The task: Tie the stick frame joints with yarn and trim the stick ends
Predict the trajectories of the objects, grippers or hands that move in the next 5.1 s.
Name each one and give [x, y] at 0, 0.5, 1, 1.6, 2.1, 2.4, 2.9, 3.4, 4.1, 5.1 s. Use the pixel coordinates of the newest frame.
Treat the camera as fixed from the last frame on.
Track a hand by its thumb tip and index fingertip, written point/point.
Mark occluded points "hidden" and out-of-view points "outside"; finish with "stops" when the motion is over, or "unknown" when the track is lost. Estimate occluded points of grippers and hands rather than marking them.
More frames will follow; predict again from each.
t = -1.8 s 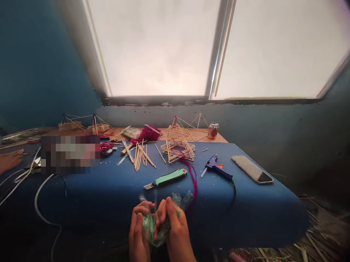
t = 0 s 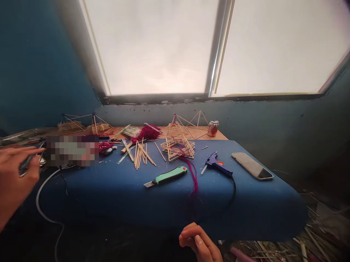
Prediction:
green and black utility knife: [168, 176] [168, 176] [168, 176] [168, 176] [168, 176] [160, 181] [217, 144] [214, 146] stops
star-shaped stick frame with magenta yarn: [178, 148] [178, 148] [178, 148] [173, 152] [169, 154] [169, 154] [173, 153] [168, 157] [167, 167] [168, 168]

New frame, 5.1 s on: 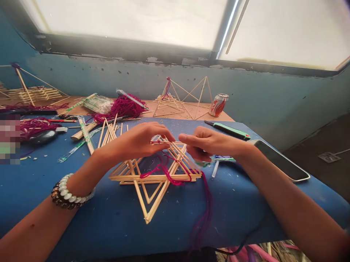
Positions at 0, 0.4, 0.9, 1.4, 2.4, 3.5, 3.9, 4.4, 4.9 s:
narrow clear and green plastic sleeve: [223, 159] [230, 161] [244, 207] hidden hidden hidden hidden hidden hidden
left hand: [171, 145]/[173, 144] [175, 152]/[184, 154] [149, 123]/[162, 118] [156, 136]/[153, 139] [175, 156]/[174, 156] [171, 166]/[176, 160] [181, 170]/[188, 162] [188, 179]/[192, 179] [194, 180]/[196, 175]
right hand: [176, 141]/[201, 165] [185, 165]/[203, 172] [204, 155]/[219, 170] [174, 157]/[192, 161] [188, 152]/[190, 159] [188, 154]/[186, 161] stops

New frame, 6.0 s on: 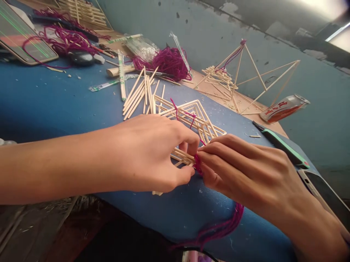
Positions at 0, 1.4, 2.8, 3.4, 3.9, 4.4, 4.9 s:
star-shaped stick frame with magenta yarn: [183, 142] [210, 112] [302, 58] [230, 149] [190, 155] [188, 148] [192, 163]
left hand: [188, 164]/[187, 163] [213, 114]/[213, 105] [113, 36]/[111, 89] unknown

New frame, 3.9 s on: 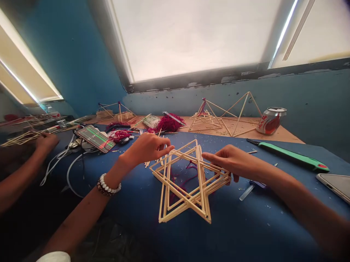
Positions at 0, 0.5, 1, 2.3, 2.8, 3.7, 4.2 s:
star-shaped stick frame with magenta yarn: [188, 182] [185, 177] [189, 187] [189, 188] [181, 189] [179, 190] [177, 190]
left hand: [173, 147]/[167, 152] [174, 148]/[177, 150] [174, 157]/[174, 161] [176, 159]/[175, 162] [172, 160]/[173, 164] [170, 163]/[175, 164] [168, 162]/[175, 165]
right hand: [198, 155]/[219, 173] [192, 142]/[193, 146] [177, 149]/[183, 160] [179, 159]/[181, 159] [158, 173]/[164, 167] [162, 178]/[164, 168] [152, 170]/[162, 178]

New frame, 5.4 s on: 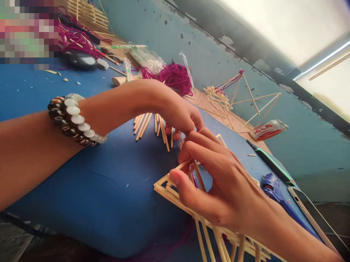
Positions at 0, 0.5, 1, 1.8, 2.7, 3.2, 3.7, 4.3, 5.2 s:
green and black utility knife: [273, 164] [273, 164] [273, 164] [273, 164] [273, 164] [273, 164] [270, 155] [258, 246] [230, 212]
star-shaped stick frame with magenta yarn: [211, 202] [214, 201] [248, 227] [213, 176] [226, 195] [236, 208] [224, 181] [224, 180] [216, 170]
left hand: [187, 138]/[194, 150] [193, 142]/[193, 149] [210, 105]/[197, 99] [265, 255]/[251, 242] [266, 257]/[247, 233] outside/[256, 242] [276, 211]/[243, 198] [270, 244]/[236, 204] [242, 240]/[239, 202]
right hand: [170, 174]/[189, 179] [176, 166]/[186, 173] [218, 124]/[210, 139] [263, 245]/[262, 227] [269, 243]/[249, 230] [326, 240]/[288, 209] [286, 154]/[287, 145] outside outside/[277, 241]

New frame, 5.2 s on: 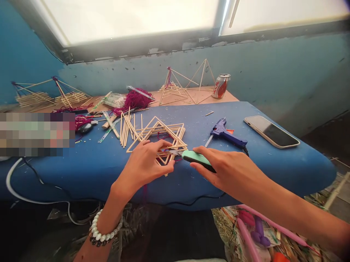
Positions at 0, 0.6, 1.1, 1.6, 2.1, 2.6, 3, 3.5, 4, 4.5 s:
left hand: [173, 162]/[173, 150] [173, 162]/[172, 151] [172, 161]/[170, 148] [172, 160]/[168, 152] [171, 162]/[167, 150] [170, 161]/[168, 150] [169, 158]/[166, 148] [170, 158]/[166, 151] [170, 161]/[167, 152] [168, 158]/[162, 150]
right hand: [192, 165]/[196, 156] [194, 166]/[202, 158] [191, 163]/[200, 157] [197, 167]/[207, 161] [192, 165]/[199, 157] [190, 165]/[200, 160] [189, 162]/[198, 159] [190, 164]/[200, 160] [188, 163]/[199, 158] [188, 162]/[198, 157]

